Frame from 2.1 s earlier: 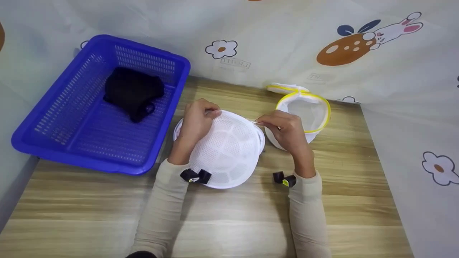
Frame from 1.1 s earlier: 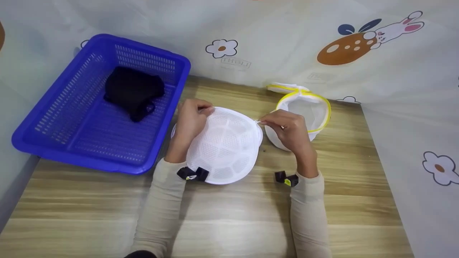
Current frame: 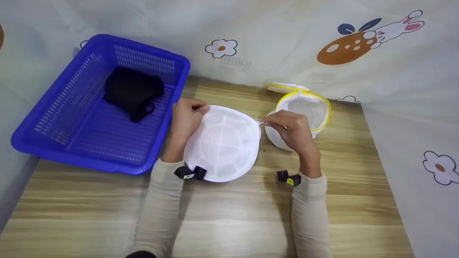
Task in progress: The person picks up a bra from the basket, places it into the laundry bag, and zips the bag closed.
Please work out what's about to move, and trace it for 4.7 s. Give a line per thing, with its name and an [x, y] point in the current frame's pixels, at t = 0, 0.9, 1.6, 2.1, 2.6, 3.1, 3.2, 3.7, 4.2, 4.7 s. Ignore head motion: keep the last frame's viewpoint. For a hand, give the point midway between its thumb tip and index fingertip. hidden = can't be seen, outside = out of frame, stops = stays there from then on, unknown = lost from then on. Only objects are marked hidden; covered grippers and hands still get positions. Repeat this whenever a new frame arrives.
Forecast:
left hand: [205, 108] [225, 114] [230, 116] [227, 114] [225, 113] [224, 112] [223, 111] [222, 110] [219, 109] [217, 108]

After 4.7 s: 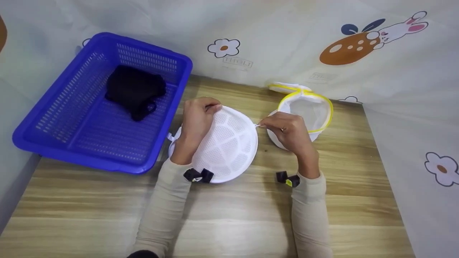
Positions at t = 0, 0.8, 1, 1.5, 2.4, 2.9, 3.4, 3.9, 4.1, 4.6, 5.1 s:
left hand: [219, 107] [217, 107] [216, 106] [213, 105] [209, 103] [207, 103] [206, 104] [213, 107] [225, 110] [237, 119] [234, 116]

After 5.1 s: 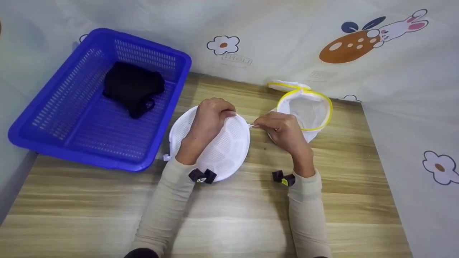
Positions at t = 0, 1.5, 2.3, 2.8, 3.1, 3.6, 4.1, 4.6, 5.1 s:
left hand: [233, 114] [225, 109] [221, 107] [220, 107] [218, 105] [216, 105] [215, 104] [213, 103] [210, 102]

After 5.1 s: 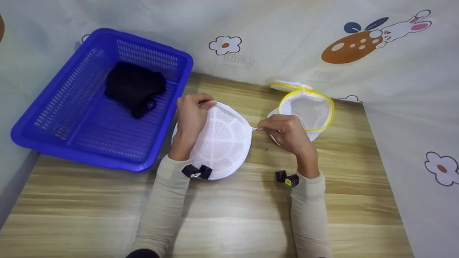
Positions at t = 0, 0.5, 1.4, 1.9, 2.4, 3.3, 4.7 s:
left hand: [212, 103] [208, 102] [238, 117] [237, 115] [235, 113] [230, 109] [223, 105]

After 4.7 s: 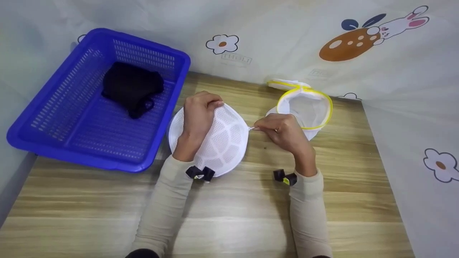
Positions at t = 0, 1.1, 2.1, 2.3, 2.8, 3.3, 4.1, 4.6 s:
left hand: [220, 104] [218, 103] [212, 102] [212, 101] [238, 117] [235, 118] [230, 113] [230, 112]

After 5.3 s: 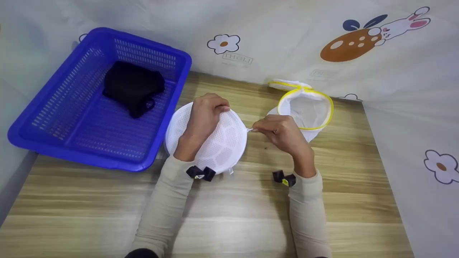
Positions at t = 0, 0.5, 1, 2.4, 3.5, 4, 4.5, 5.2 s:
left hand: [227, 110] [225, 109] [223, 107] [218, 104] [214, 102] [212, 101] [210, 100] [235, 116]

